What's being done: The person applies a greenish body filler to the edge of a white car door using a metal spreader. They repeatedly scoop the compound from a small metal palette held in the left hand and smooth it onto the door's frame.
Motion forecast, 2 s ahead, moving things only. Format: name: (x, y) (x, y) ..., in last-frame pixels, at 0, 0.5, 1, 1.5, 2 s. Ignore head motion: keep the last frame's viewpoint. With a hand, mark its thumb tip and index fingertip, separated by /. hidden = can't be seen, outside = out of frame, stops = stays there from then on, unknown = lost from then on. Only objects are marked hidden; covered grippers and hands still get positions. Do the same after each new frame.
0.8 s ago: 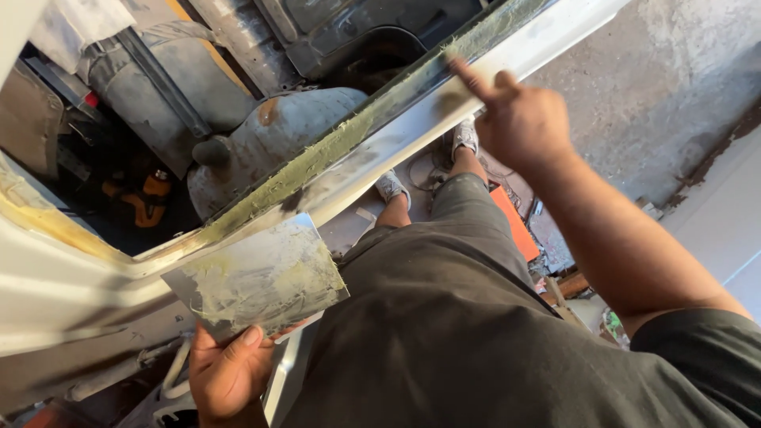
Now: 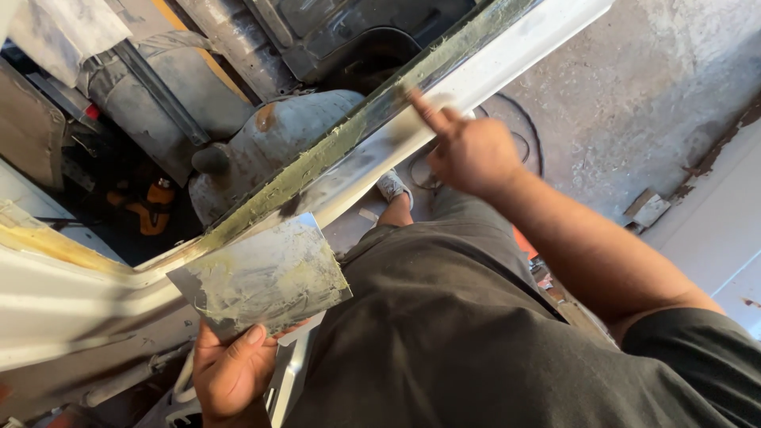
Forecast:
filler-smeared rectangular metal palette: (263, 278) (260, 278) (259, 277) (266, 277) (320, 223)
small shiny metal spreader: (302, 326) (300, 326) (299, 324) (302, 327) (474, 141)
left hand: (258, 333)/(228, 279) (254, 335)/(228, 284) (254, 333)/(225, 279) (260, 333)/(238, 287) (305, 275)/(295, 220)
right hand: (435, 146)/(409, 87) (468, 133)/(443, 78) (440, 165)/(398, 112) (405, 181)/(370, 147) (498, 106)/(492, 76)

